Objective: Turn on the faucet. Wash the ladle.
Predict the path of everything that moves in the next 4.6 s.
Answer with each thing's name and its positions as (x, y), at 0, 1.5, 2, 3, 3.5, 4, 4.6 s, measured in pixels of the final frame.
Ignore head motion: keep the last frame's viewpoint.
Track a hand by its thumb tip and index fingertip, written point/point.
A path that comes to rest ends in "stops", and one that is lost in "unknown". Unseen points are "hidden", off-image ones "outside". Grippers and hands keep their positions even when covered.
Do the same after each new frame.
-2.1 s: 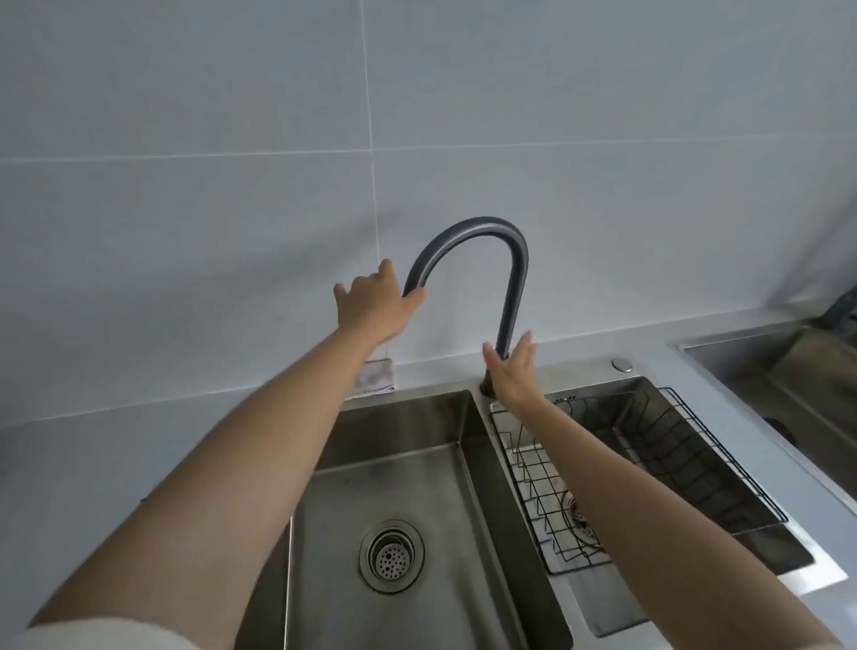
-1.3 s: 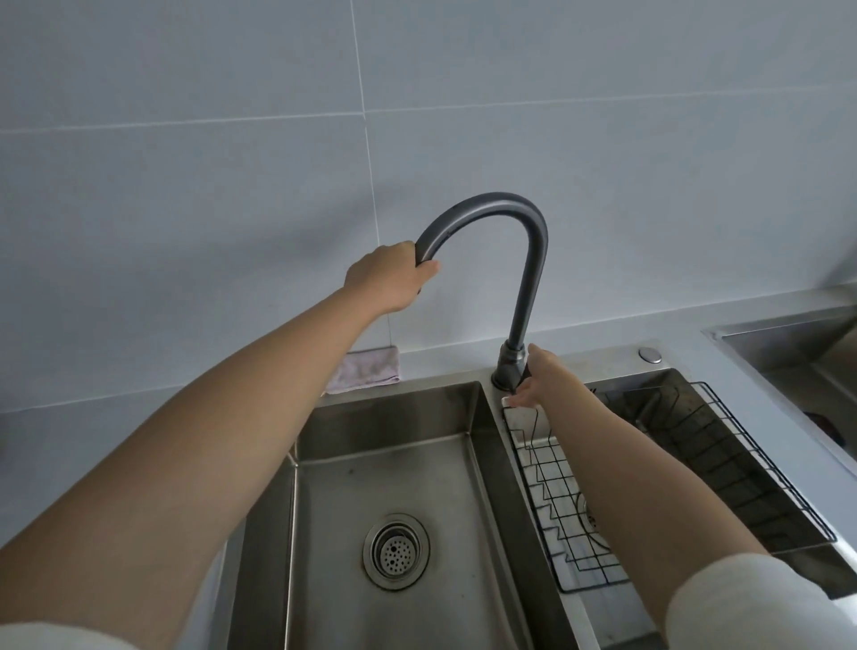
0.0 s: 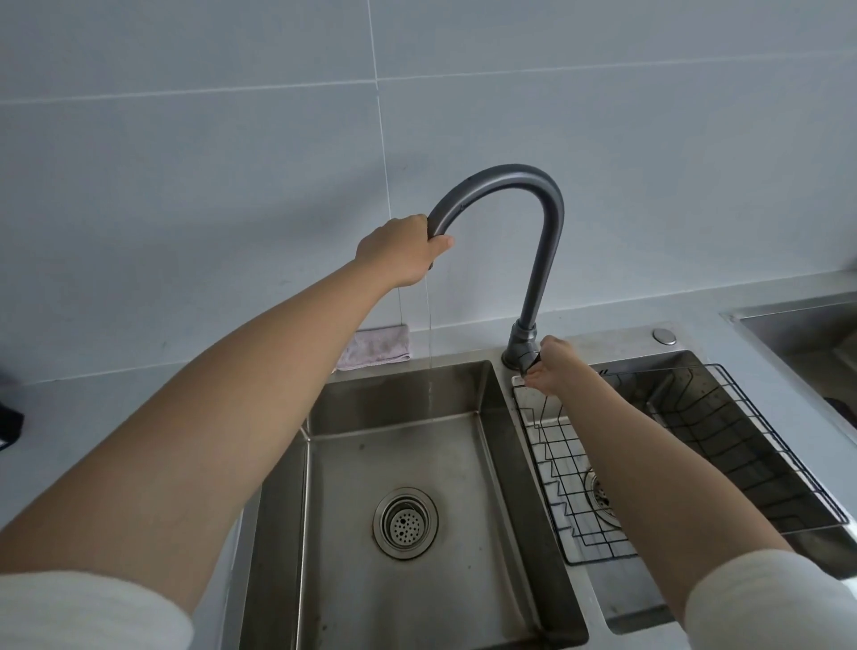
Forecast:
long twisted metal bar spoon with fork end: hidden hidden (140, 601) (170, 564) (161, 521) (254, 398) (327, 340)
left hand: (446, 231)/(427, 242) (303, 348)/(260, 284) (129, 499)/(64, 453) (155, 583)/(160, 578) (153, 536)/(154, 522) (235, 402)/(242, 399) (287, 356)/(302, 355)
right hand: (542, 344)/(530, 354) (352, 338)/(384, 264) (175, 446)/(183, 369) (200, 521)/(197, 524) (188, 484)/(175, 484) (310, 388)/(290, 381) (445, 314)/(440, 323)

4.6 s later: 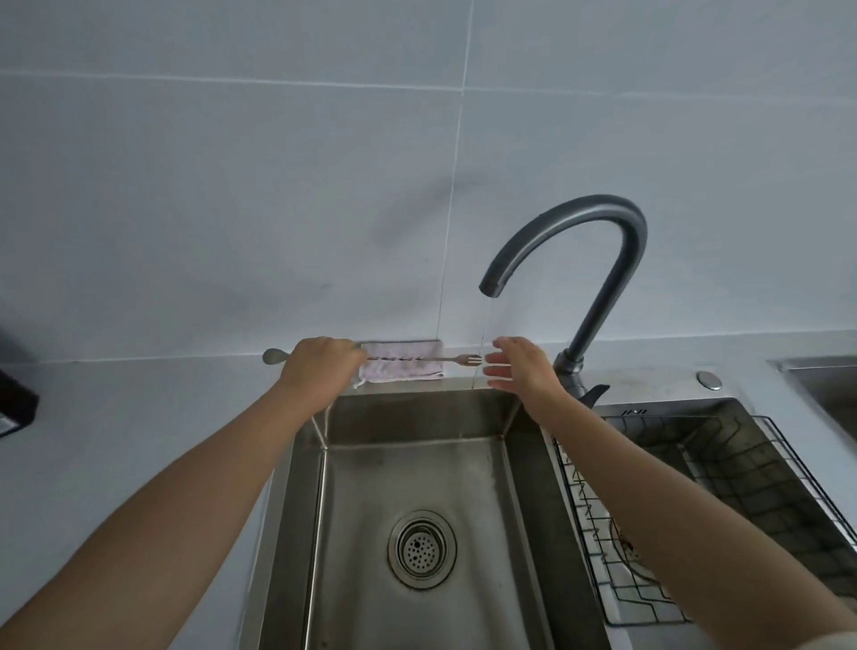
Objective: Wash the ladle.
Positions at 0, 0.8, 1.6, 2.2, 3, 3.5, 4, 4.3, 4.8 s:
long twisted metal bar spoon with fork end: (375, 358) (391, 344) (402, 352) (403, 356) (406, 349) (429, 350) (431, 353) (432, 350) (421, 350)
left hand: (328, 368)/(342, 369) (347, 345)/(366, 343) (354, 355)/(372, 353) (327, 392)/(358, 382) (341, 386)/(383, 361) (378, 380)/(395, 371) (365, 389)/(388, 376) (395, 349)/(404, 353) (377, 358)/(390, 358)
right hand: (497, 340)/(488, 348) (479, 343)/(475, 343) (471, 341)/(466, 342) (492, 356)/(478, 351) (496, 337)/(465, 345) (485, 335)/(468, 345) (480, 340)/(470, 346) (466, 346)/(468, 346) (465, 341)/(457, 347)

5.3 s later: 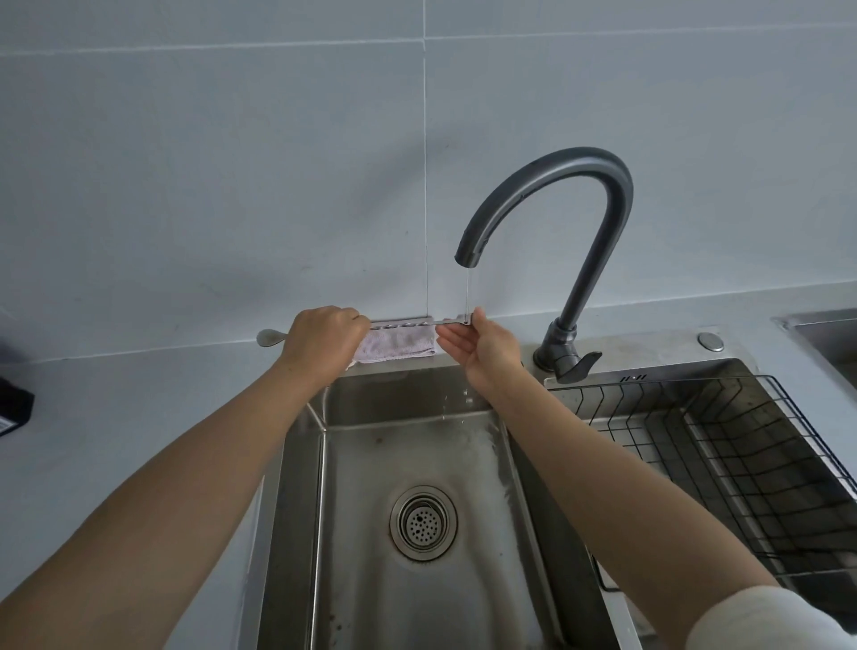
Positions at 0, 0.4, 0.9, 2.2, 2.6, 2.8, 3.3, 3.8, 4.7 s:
long twisted metal bar spoon with fork end: (371, 327) (373, 325) (384, 322) (483, 296) (467, 295) (463, 297) (476, 294) (463, 311) (457, 325)
left hand: (307, 372)/(336, 358) (313, 370)/(341, 354) (319, 356)/(350, 344) (473, 304)/(481, 310) (456, 314)/(466, 326) (451, 312)/(460, 321) (468, 331)/(470, 326) (449, 345)/(454, 351) (446, 360)/(440, 368)
right hand: (474, 311)/(458, 320) (472, 318)/(461, 314) (445, 328)/(456, 321) (466, 321)/(472, 318) (448, 331)/(457, 334) (470, 321)/(475, 322) (464, 303)/(463, 295) (460, 291)/(460, 305) (462, 297)/(455, 312)

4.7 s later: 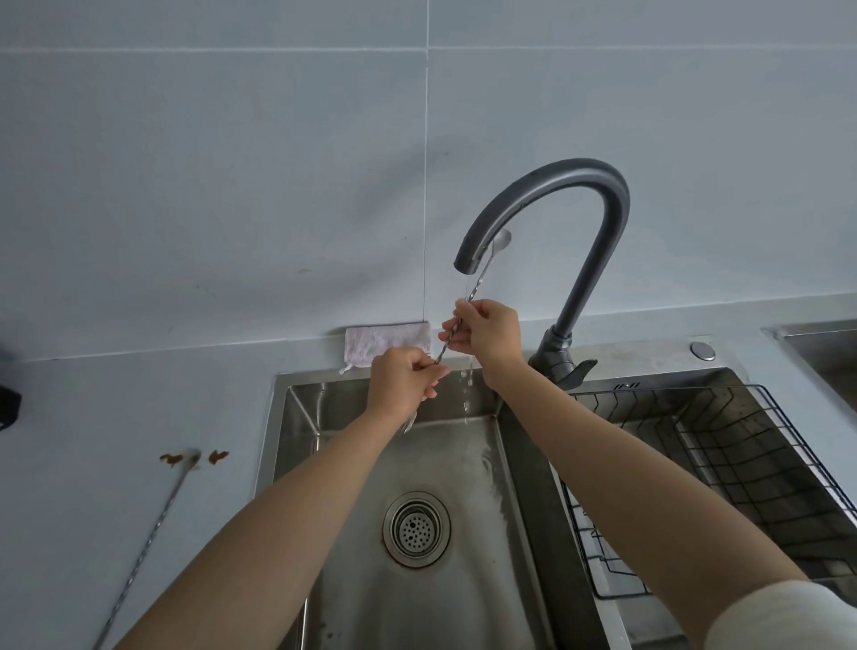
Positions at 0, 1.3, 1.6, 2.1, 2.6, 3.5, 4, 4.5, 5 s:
long twisted metal bar spoon with fork end: (454, 331) (438, 354) (422, 358) (406, 371) (403, 380) (395, 390) (395, 386) (396, 383) (394, 378)
left hand: (443, 366)/(437, 374) (420, 387)/(416, 394) (398, 389)/(393, 397) (381, 403)/(375, 408) (377, 412)/(370, 420) (370, 416)/(367, 420) (366, 421)/(367, 429) (373, 413)/(368, 417) (372, 401)/(365, 404)
right hand: (459, 303)/(453, 318) (459, 308)/(456, 311) (452, 307)/(449, 314) (448, 314)/(445, 314) (450, 320)/(450, 315) (462, 301)/(450, 318) (444, 311)/(447, 316) (470, 308)/(445, 316) (475, 286)/(448, 309)

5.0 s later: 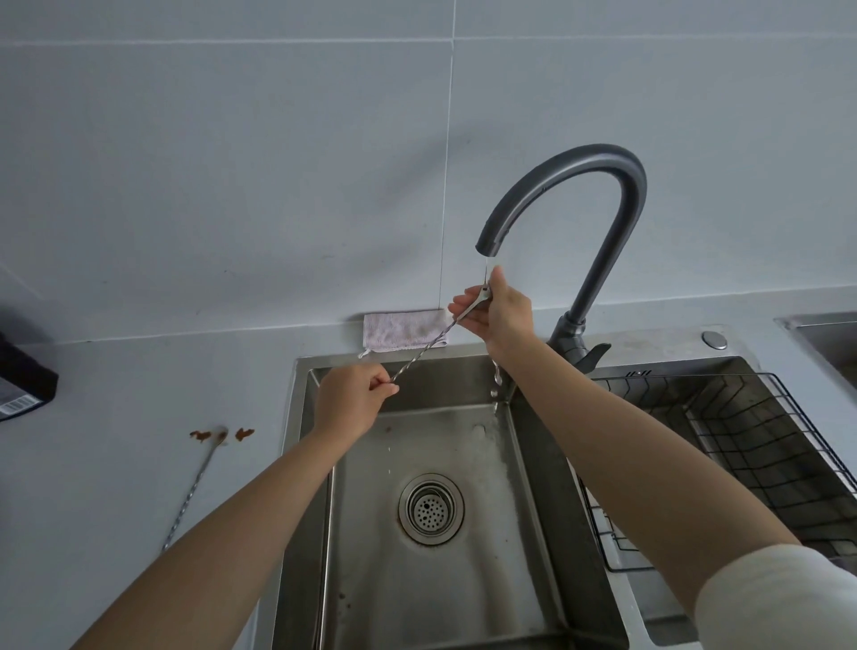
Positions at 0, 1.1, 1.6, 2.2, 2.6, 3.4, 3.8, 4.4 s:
long twisted metal bar spoon with fork end: (415, 358) (454, 325) (475, 300) (473, 298) (505, 267) (532, 212) (522, 199) (471, 355)
left hand: (394, 379)/(387, 383) (431, 353)/(425, 355) (451, 330)/(452, 341) (440, 338)/(451, 351) (472, 305)/(474, 311) (492, 281)/(495, 285) (480, 299)/(482, 311) (474, 449)/(468, 461)
right hand: (494, 270)/(468, 292) (481, 284)/(464, 289) (474, 281)/(464, 291) (483, 266)/(465, 271) (485, 276)/(477, 267) (534, 206)/(524, 194) (519, 209)/(509, 191) (474, 333)/(465, 333)

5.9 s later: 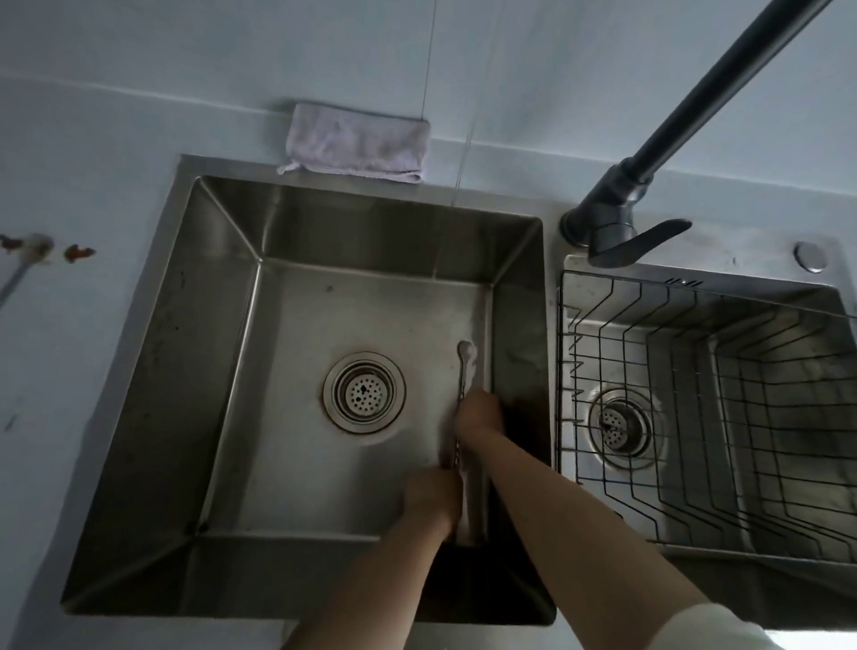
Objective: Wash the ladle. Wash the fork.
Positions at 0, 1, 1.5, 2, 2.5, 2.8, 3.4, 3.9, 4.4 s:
long twisted metal bar spoon with fork end: (459, 436) (461, 417) stops
long twisted metal bar spoon with fork end: (11, 285) (11, 285) (14, 354) (23, 365) (33, 337) (101, 273) (221, 121) (292, 75) (312, 77)
left hand: (447, 491)/(441, 485) (155, 378)/(135, 316) outside outside outside outside (110, 85)/(118, 82) (157, 4)/(231, 15) outside
right hand: (475, 402)/(470, 404) (202, 411)/(263, 319) outside outside outside (182, 298)/(135, 251) (405, 83)/(430, 64) (484, 28)/(459, 29) (476, 47)/(476, 42)

